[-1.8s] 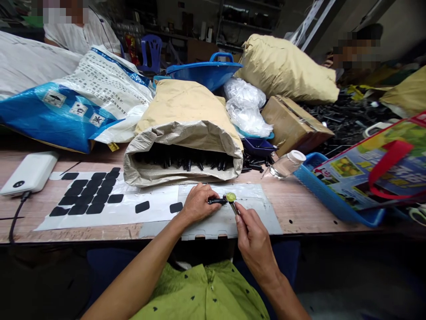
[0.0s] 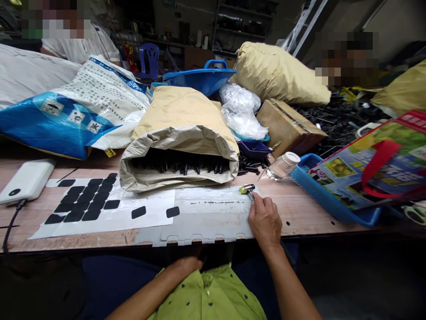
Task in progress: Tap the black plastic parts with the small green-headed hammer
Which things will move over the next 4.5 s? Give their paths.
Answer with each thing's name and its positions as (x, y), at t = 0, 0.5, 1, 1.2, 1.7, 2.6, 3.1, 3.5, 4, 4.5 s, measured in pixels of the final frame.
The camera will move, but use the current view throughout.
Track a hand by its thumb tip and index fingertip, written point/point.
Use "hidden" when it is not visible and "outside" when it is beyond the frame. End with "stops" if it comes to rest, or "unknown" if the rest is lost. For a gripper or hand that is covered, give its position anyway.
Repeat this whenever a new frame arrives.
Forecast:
small green-headed hammer: (250, 194) (250, 193) (250, 194) (250, 193) (250, 194) (231, 208) (224, 206) (251, 194) stops
bunch of black plastic parts: hidden hidden hidden (206, 170) (211, 208) (212, 206) (211, 205) (213, 207) (225, 234) hidden
left hand: (207, 260)/(210, 247) (210, 181)/(210, 183) (199, 166)/(194, 166) (205, 176)/(202, 176) (210, 211)/(210, 206) (214, 210)/(214, 205) (214, 210)/(215, 206) (213, 210)/(214, 206) (226, 239)/(229, 236) (213, 277)/(219, 261)
right hand: (255, 203)/(253, 194) (255, 203)/(253, 193) (255, 203)/(253, 193) (255, 203)/(253, 193) (255, 203)/(253, 193) (237, 221)/(231, 207) (232, 218)/(225, 206) (257, 204)/(253, 194) stops

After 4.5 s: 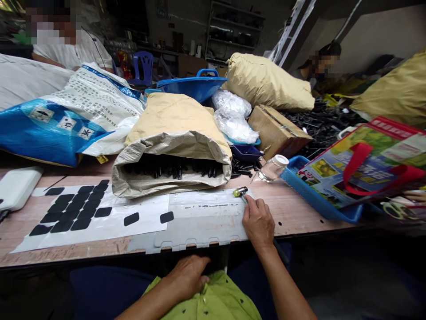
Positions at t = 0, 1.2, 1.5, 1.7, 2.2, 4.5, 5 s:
small green-headed hammer: (244, 196) (243, 196) (244, 196) (242, 198) (223, 215) (246, 196) (245, 195)
left hand: (209, 281)/(215, 265) (208, 211)/(207, 209) (208, 214)/(208, 210) (207, 215)/(208, 210) (207, 215)/(209, 211) (194, 275)/(195, 270) unknown
right hand: (249, 205)/(246, 196) (249, 205)/(246, 196) (250, 204)/(247, 195) (247, 210)/(243, 199) (232, 226)/(226, 214) (252, 204)/(249, 195) (251, 204)/(249, 195)

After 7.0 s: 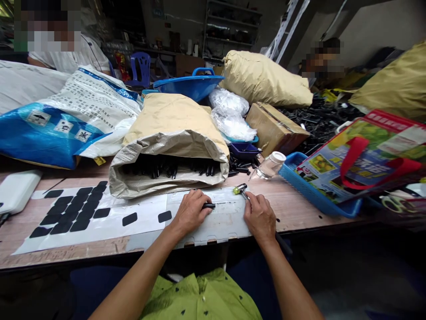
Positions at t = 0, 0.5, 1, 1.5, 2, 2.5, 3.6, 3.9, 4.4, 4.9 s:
small green-headed hammer: (244, 194) (246, 192) (220, 208) (215, 208) (239, 194) (239, 194) (244, 189) (239, 194) stops
bunch of black plastic parts: (208, 205) (206, 206) (206, 207) (205, 206) (207, 207) (223, 276) hidden hidden hidden hidden
bunch of black plastic parts: hidden hidden hidden hidden hidden hidden hidden hidden (191, 166) (205, 208)
left hand: (210, 209)/(211, 204) (208, 209)/(208, 205) (210, 210)/(211, 206) (210, 210)/(209, 208) (209, 211)/(209, 206) (225, 286)/(224, 272) (246, 207)/(248, 197) (182, 165)/(176, 167) (192, 170)/(187, 167) (206, 210)/(204, 206)
right hand: (250, 202)/(247, 193) (251, 202)/(247, 193) (229, 217)/(222, 206) (224, 217)/(217, 206) (246, 201)/(242, 193) stops

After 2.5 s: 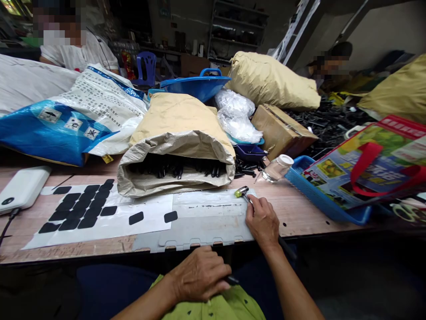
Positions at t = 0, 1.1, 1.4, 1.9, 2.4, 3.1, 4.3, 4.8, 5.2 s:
bunch of black plastic parts: hidden hidden hidden (198, 167) (211, 209) (211, 209) (209, 210) (233, 284) hidden
left hand: (232, 290)/(231, 275) (256, 211)/(258, 200) (188, 165)/(182, 167) (198, 170)/(194, 168) (212, 211)/(210, 207) (212, 212)/(210, 207) (211, 212)/(209, 209) (231, 293)/(233, 280) (209, 283)/(215, 271)

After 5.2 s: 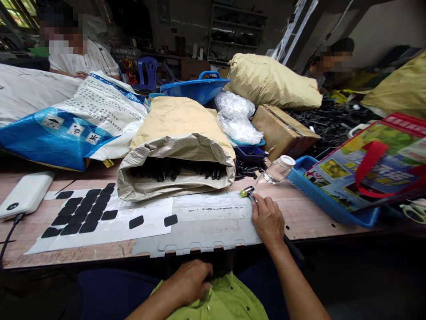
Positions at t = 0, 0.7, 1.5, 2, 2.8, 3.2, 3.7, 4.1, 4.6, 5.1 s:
small green-headed hammer: (250, 196) (251, 196) (250, 196) (250, 196) (251, 196) (251, 196) (251, 196) (251, 196) (255, 195) (232, 215)
left hand: (209, 289)/(216, 276) (215, 175)/(211, 175) (212, 219)/(211, 214) stops
right hand: (256, 203)/(254, 195) (256, 203)/(254, 195) (255, 203)/(254, 195) (255, 203)/(254, 195) (255, 203)/(254, 195) (255, 203)/(254, 195) (255, 203)/(254, 195) (256, 203)/(254, 195) (259, 202)/(257, 194) (236, 228)/(231, 212)

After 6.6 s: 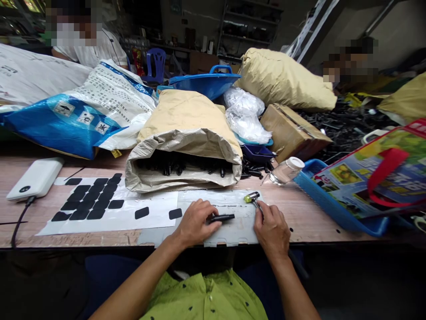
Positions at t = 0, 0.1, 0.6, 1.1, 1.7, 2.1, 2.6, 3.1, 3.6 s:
small green-headed hammer: (255, 202) (255, 202) (255, 201) (255, 202) (256, 202) (255, 202) (256, 201) (229, 213) (225, 213)
bunch of black plastic parts: (221, 218) (231, 241) hidden hidden hidden hidden hidden hidden hidden
left hand: (219, 223)/(217, 219) (225, 247)/(227, 241) (202, 273)/(204, 262) (219, 171)/(226, 169) (222, 174)/(224, 174) (221, 212)/(220, 208) (217, 213)/(219, 208) stops
right hand: (259, 210)/(259, 201) (259, 210)/(259, 201) (259, 210)/(259, 201) (259, 210)/(258, 201) (260, 210)/(259, 201) (259, 210)/(258, 202) (261, 212)/(257, 201) (237, 223)/(231, 213) (232, 222)/(225, 211)

